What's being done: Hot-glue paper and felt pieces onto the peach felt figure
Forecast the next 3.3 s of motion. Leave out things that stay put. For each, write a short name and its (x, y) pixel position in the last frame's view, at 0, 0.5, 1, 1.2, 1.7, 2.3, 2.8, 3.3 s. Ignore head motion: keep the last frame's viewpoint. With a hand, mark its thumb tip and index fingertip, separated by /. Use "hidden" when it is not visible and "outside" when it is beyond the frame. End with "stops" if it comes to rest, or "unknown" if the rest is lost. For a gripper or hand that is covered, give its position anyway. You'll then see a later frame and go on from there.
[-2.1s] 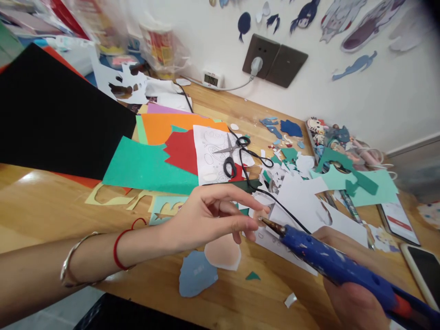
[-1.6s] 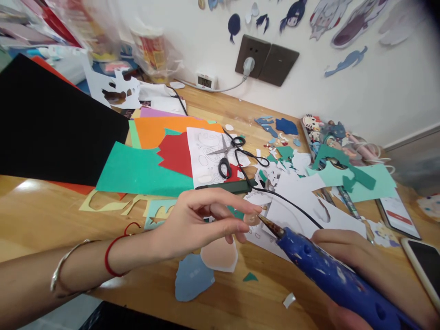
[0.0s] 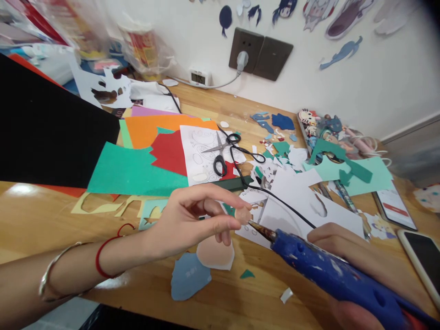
blue hot glue gun: (330, 273) (323, 270) (328, 275) (329, 277) (336, 275) (322, 268) (319, 271) hidden
right hand: (331, 300)/(314, 266) (307, 283)/(307, 272) (325, 288)/(316, 249) (318, 306)/(317, 265) (352, 308)/(322, 264) (316, 283)/(310, 267) (319, 303)/(313, 255) unknown

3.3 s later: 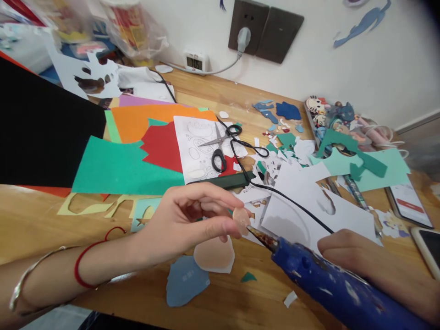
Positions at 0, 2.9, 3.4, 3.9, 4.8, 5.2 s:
blue hot glue gun: hidden hidden hidden (318, 290) (291, 232) (289, 241)
small peach felt piece: (241, 220) (242, 223) (238, 213) (237, 211) (236, 217) (263, 239)
left hand: (237, 227)/(244, 210) (241, 229)/(250, 214) (236, 211)/(244, 200) (233, 212)/(240, 200) (239, 229)/(246, 216) (274, 262)/(270, 223)

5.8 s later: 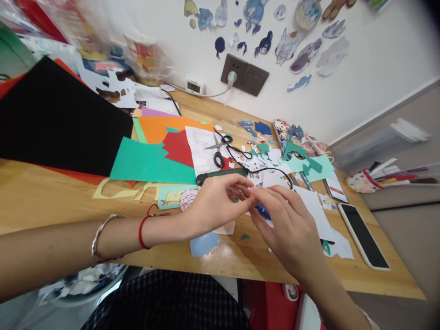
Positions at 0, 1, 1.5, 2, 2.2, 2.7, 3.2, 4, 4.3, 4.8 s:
large peach felt face: (226, 228) (218, 222) (218, 221) (219, 222) (219, 222) (220, 222) (222, 222) (220, 221) (224, 220) (230, 222)
white face-shaped paper cutout: hidden hidden hidden hidden hidden hidden (223, 230) (211, 218) (214, 218) (222, 219)
left hand: (257, 200)/(255, 188) (222, 234)/(237, 209) (222, 234)/(235, 211) (222, 233)/(233, 212) (222, 233)/(233, 211) (223, 233)/(232, 213) (221, 233)/(235, 213) (209, 233)/(222, 208) (214, 230)/(225, 208) (223, 232)/(228, 215)
right hand: (256, 209)/(253, 191) (230, 230)/(235, 226) (230, 229)/(232, 224) (236, 236)/(227, 224) (235, 237)/(225, 225) (240, 234)/(229, 225) (245, 228)/(238, 218) (233, 230)/(236, 201) (235, 229)/(237, 204) (244, 233)/(245, 207)

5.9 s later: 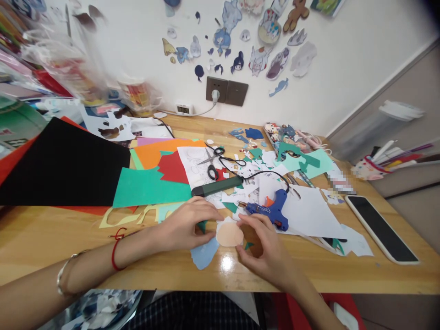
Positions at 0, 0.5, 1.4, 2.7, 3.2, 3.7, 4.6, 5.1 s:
blue hot glue gun: (272, 212) (272, 212) (272, 212) (272, 212) (267, 215) (269, 215) outside outside
large peach felt face: (230, 234) (230, 234) (227, 243) (227, 227) (210, 220) (211, 186) (208, 121) (202, 11)
light blue felt piece: (204, 252) (199, 248) hidden hidden hidden (182, 238) stops
white face-shaped paper cutout: (224, 223) (224, 223) (219, 233) (229, 235) stops
left hand: (212, 233)/(226, 223) (207, 248)/(231, 220) (217, 256)/(233, 225) (227, 237)/(238, 222) (211, 204)/(222, 208) (214, 176)/(221, 179) (219, 144)/(225, 156) (175, 9)/(225, 48)
right hand: (243, 244)/(239, 217) (242, 245)/(238, 218) (238, 253)/(232, 224) (275, 229)/(261, 207) (285, 209)/(267, 209) (277, 216)/(267, 210) outside (400, 129)/(422, 100)

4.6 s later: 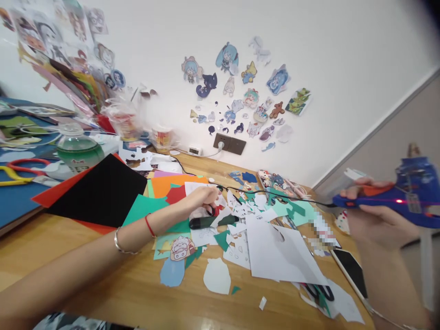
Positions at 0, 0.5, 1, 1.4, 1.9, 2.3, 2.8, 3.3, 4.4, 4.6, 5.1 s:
blue hot glue gun: (412, 194) (365, 179) (333, 163) (303, 157) (290, 165) (287, 174) (280, 175) (279, 177) (283, 180) (281, 180) (286, 180)
large peach felt face: (216, 176) (222, 137) (222, 143) (222, 147) (223, 151) (229, 157) (238, 158) (239, 158) (238, 159) (237, 157) (238, 153)
left hand: (220, 186)/(223, 196) (211, 136)/(230, 149) (241, 158)/(235, 182) (224, 174)/(214, 188) (224, 140)/(226, 156) (227, 151)/(228, 161) (241, 157)/(244, 160) (242, 155)/(247, 159) (239, 154)/(242, 155) (236, 154)/(241, 151) (236, 150)/(241, 150)
right hand: (361, 203)/(373, 188) (335, 196)/(340, 180) (310, 173)/(312, 172) (284, 161)/(286, 164) (271, 165)/(267, 174) (267, 175)/(264, 176) (262, 174)/(265, 179) (257, 176)/(268, 184) (262, 177)/(276, 189) (261, 176)/(277, 189) (267, 175)/(274, 180)

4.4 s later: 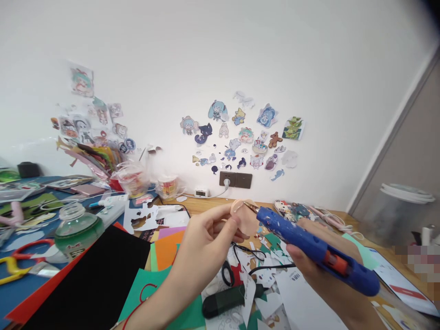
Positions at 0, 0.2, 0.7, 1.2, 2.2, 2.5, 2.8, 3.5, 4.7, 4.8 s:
blue hot glue gun: (313, 247) (310, 247) (317, 248) (316, 247) (308, 247) (305, 253) (296, 253) (298, 253) (314, 254) (313, 254)
large peach felt face: (245, 218) (243, 216) (244, 210) (243, 209) (241, 205) (243, 206) (243, 206) (238, 201) (233, 199) (233, 200)
left hand: (245, 215)/(249, 210) (241, 214)/(246, 205) (240, 209)/(246, 204) (239, 210)/(245, 213) (236, 207)/(242, 204) (234, 205)/(246, 208) (235, 205)/(247, 209) (229, 201)/(241, 201) (223, 201)/(234, 202) (223, 200)/(233, 201)
right hand: (282, 242)/(307, 258) (280, 239)/(308, 259) (288, 238)/(300, 243) (285, 237)/(300, 243) (283, 246)/(304, 254) (275, 246)/(302, 260) (271, 248)/(301, 265) (273, 251)/(291, 257) (284, 249)/(313, 263) (284, 249)/(312, 264)

